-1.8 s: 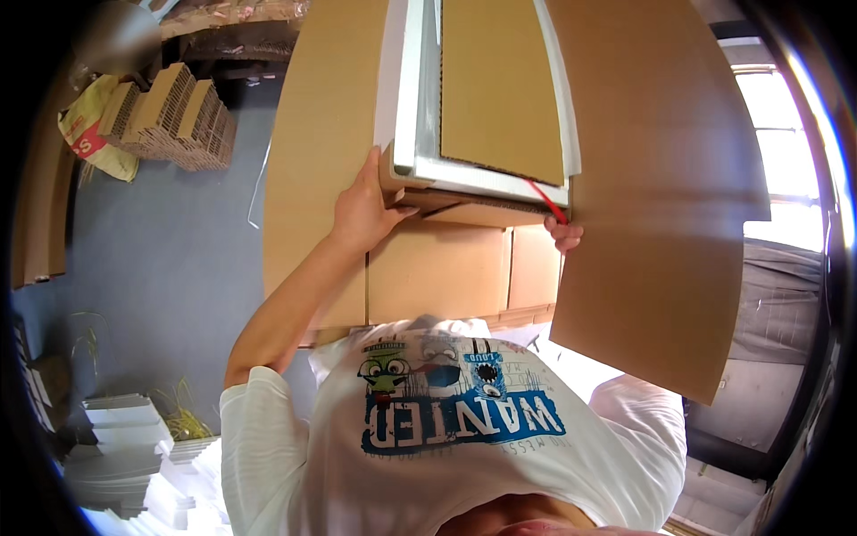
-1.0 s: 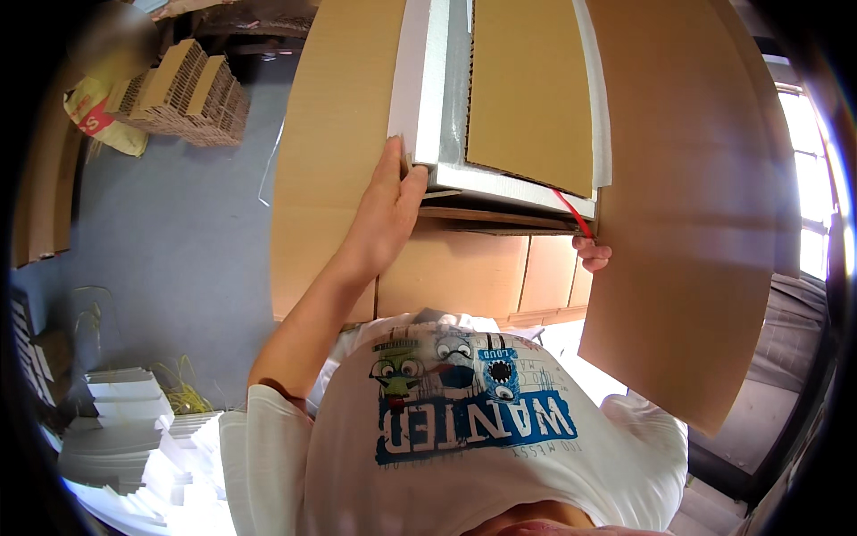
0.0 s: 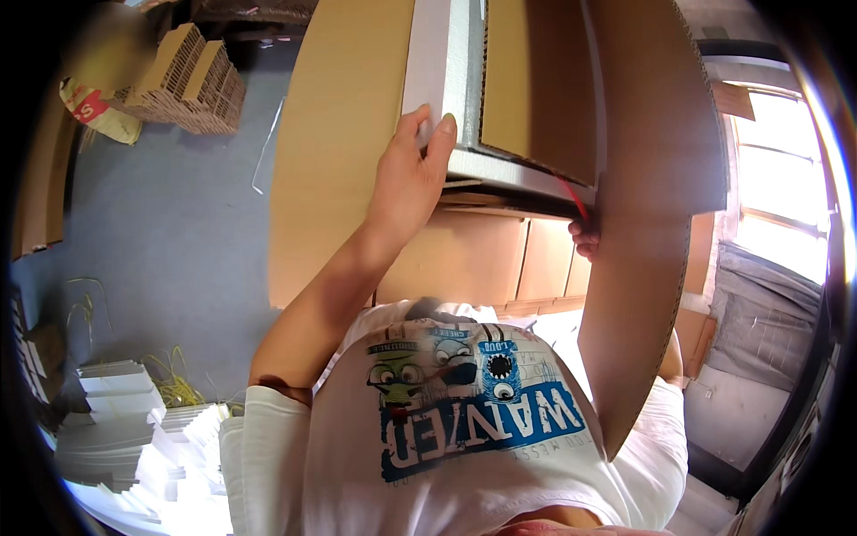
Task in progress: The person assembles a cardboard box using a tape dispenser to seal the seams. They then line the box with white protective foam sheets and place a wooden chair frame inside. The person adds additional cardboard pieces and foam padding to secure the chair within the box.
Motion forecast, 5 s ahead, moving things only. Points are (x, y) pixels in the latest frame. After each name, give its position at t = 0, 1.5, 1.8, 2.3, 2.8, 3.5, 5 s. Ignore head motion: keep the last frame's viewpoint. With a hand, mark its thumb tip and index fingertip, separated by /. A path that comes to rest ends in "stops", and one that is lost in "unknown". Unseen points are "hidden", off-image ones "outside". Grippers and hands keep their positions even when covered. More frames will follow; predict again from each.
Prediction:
long cardboard box: (549, 127) (466, 171) (462, 148) (452, 156) (499, 184) (498, 190) (504, 58)
red ribbon: (576, 200) (585, 239) stops
left hand: (453, 126)/(425, 112) (420, 180)/(420, 156) (419, 228)/(410, 160) (437, 213)/(403, 167) (417, 206)/(407, 174) (391, 150)/(391, 136) outside
right hand: (605, 187)/(579, 212) (511, 213)/(541, 110) (501, 202)/(521, 113) (473, 168)/(448, 111) unknown

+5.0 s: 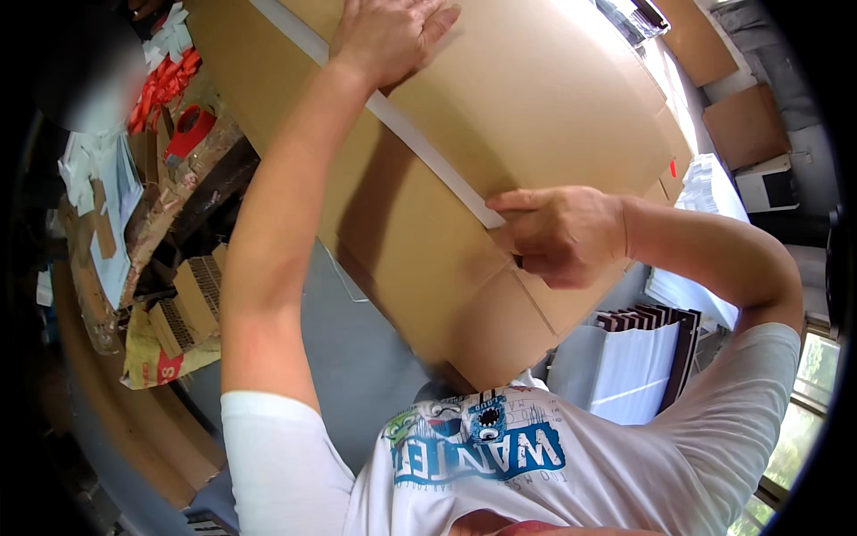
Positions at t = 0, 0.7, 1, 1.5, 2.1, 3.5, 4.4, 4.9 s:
long cardboard box: (495, 100) (419, 16) outside outside outside outside outside outside
left hand: outside (420, 34)/(424, 18) outside outside outside (221, 16)/(211, 25) outside outside
right hand: (545, 273)/(555, 259) (522, 194)/(539, 114) (520, 194)/(545, 122) (403, 68)/(406, 0) outside outside outside outside

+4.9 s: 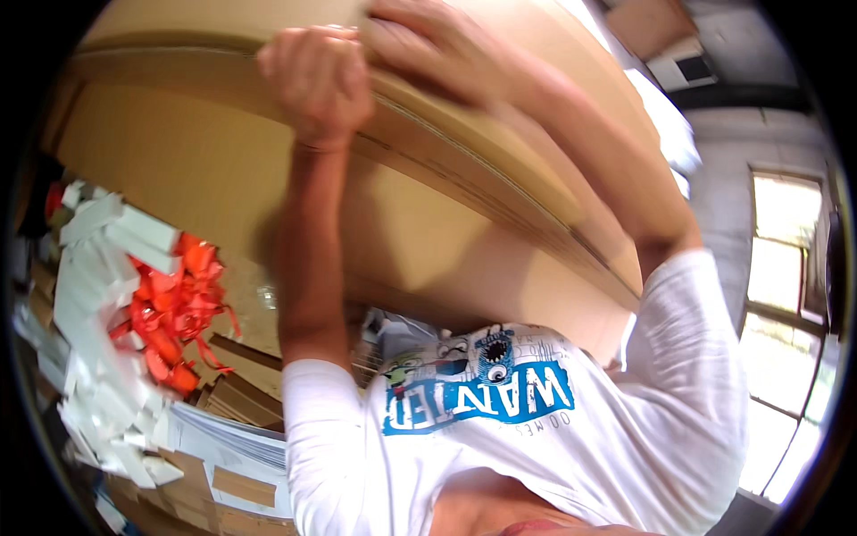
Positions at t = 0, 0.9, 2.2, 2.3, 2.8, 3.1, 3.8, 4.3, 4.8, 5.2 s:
long cardboard box: (415, 100) (552, 233) (312, 87) (306, 87) (304, 43) outside (340, 40) (312, 57) (286, 26) (368, 24)
red tape dispenser: hidden hidden (314, 363) (313, 354) (293, 347) (164, 314) (207, 51) outside outside (579, 75)
left hand: (357, 46)/(359, 51) (525, 166)/(505, 153) (455, 55)/(438, 75) (457, 58)/(438, 79) (437, 65)/(426, 81) (438, 58)/(425, 58) (444, 65)/(427, 82) (466, 78)/(442, 87) (437, 70)/(425, 91) (403, 63)/(400, 87)
right hand: (378, 74)/(361, 20) (593, 82)/(594, 82) (359, 353)/(349, 365) (355, 347)/(348, 358) (319, 342)/(323, 344) (124, 358)/(124, 334) (146, 104)/(165, 83) (276, 51)/(288, 40) outside (566, 125)/(571, 106)

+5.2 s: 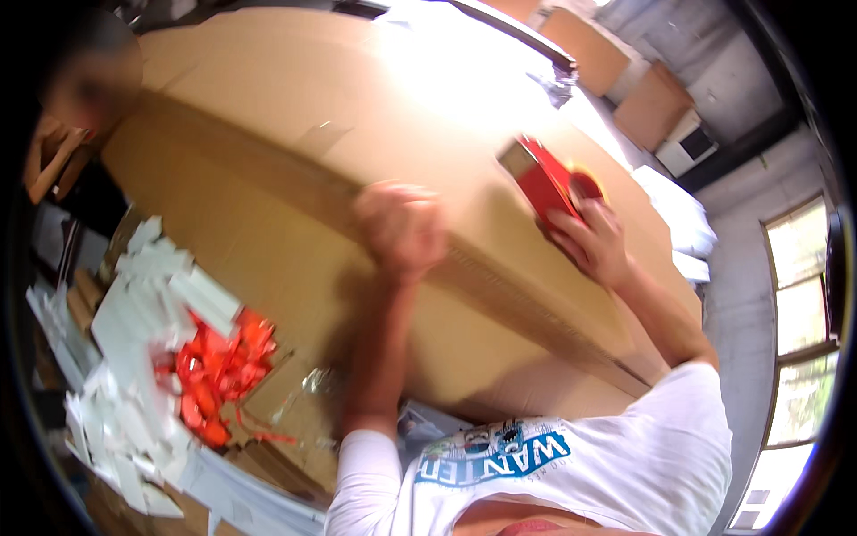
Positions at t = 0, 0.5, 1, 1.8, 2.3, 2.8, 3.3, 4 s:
long cardboard box: (402, 167) (583, 262) (616, 314) (601, 330) (580, 278) (621, 318) (618, 337) (656, 344)
red tape dispenser: (556, 188) (598, 204) (627, 191) (650, 231) (664, 259) (587, 239) (675, 296) (684, 305)
left hand: (427, 198)/(426, 216) (563, 321)/(502, 267) (651, 360)/(640, 348) (651, 342)/(643, 356) (652, 338)/(642, 348) (643, 344)/(643, 346) (641, 370)/(625, 349) (656, 370)/(644, 362)
right hand: (553, 231)/(553, 215) (581, 233)/(585, 231) (650, 181)/(640, 167) (529, 386)/(523, 374) (630, 314)/(625, 303) (600, 259)/(602, 242) (669, 333)/(669, 325) (676, 330)/(682, 324)

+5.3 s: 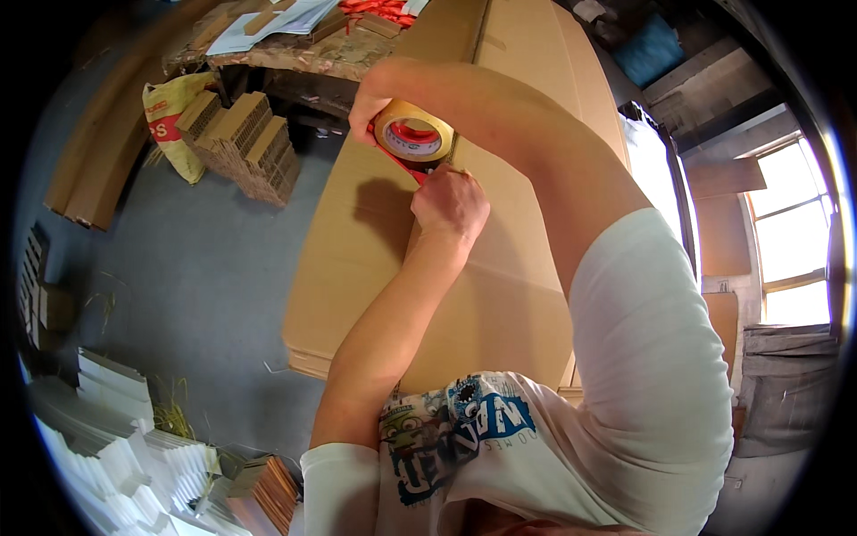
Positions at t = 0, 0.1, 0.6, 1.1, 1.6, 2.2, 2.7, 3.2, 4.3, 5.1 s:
long cardboard box: (495, 194) (518, 198) (515, 228) (527, 151) (532, 179) (527, 184) (519, 202) (520, 204) (484, 197) (485, 171)
red tape dispenser: (412, 138) (441, 111) (557, 151) (524, 103) stops
left hand: (467, 170)/(452, 187) (472, 174)/(452, 185) (492, 180)/(469, 142) (438, 117)/(460, 116) (385, 274)/(391, 254) (409, 286)/(415, 265) (438, 250)/(413, 234) (443, 243)/(422, 225) (467, 292)/(469, 285) (477, 298)/(469, 291)
right hand: (376, 135)/(382, 125) (380, 125)/(385, 117) (499, 144)/(486, 113) (591, 148)/(593, 118) (597, 298)/(568, 276) (577, 278)/(565, 286) (582, 286)/(575, 289) (554, 318)/(596, 266) (459, 361)/(471, 355) (498, 363)/(512, 359)

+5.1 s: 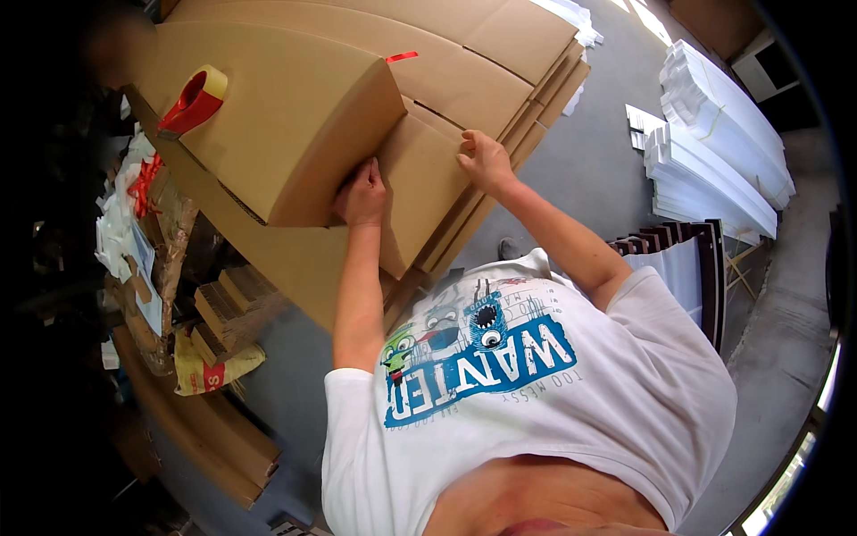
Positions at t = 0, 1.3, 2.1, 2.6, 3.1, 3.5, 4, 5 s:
long cardboard box: (274, 121) (242, 129) (240, 112) (247, 128) (266, 107) stops
red tape dispenser: (195, 102) (195, 102) (326, 111) (405, 193) (489, 124) (445, 55) (436, 124) (361, 272)
red ribbon: (402, 56) (402, 56) (402, 56) (402, 56) (402, 56) (372, 47) (380, 47) (385, 50)
left hand: (373, 163)/(368, 167) (322, 185)/(284, 138) (319, 157)/(256, 122) (329, 167)/(339, 127) (388, 145)/(388, 125) (380, 57)/(371, 63) (356, 42)/(359, 43) (245, 226)/(229, 208)
right hand: (455, 160)/(461, 142) (239, 100)/(237, 63) (297, 106)/(298, 94) (374, 194)/(375, 177) (472, 104)/(461, 99) (444, 30)/(438, 44) (448, 89)/(427, 101) (386, 282)/(347, 256)

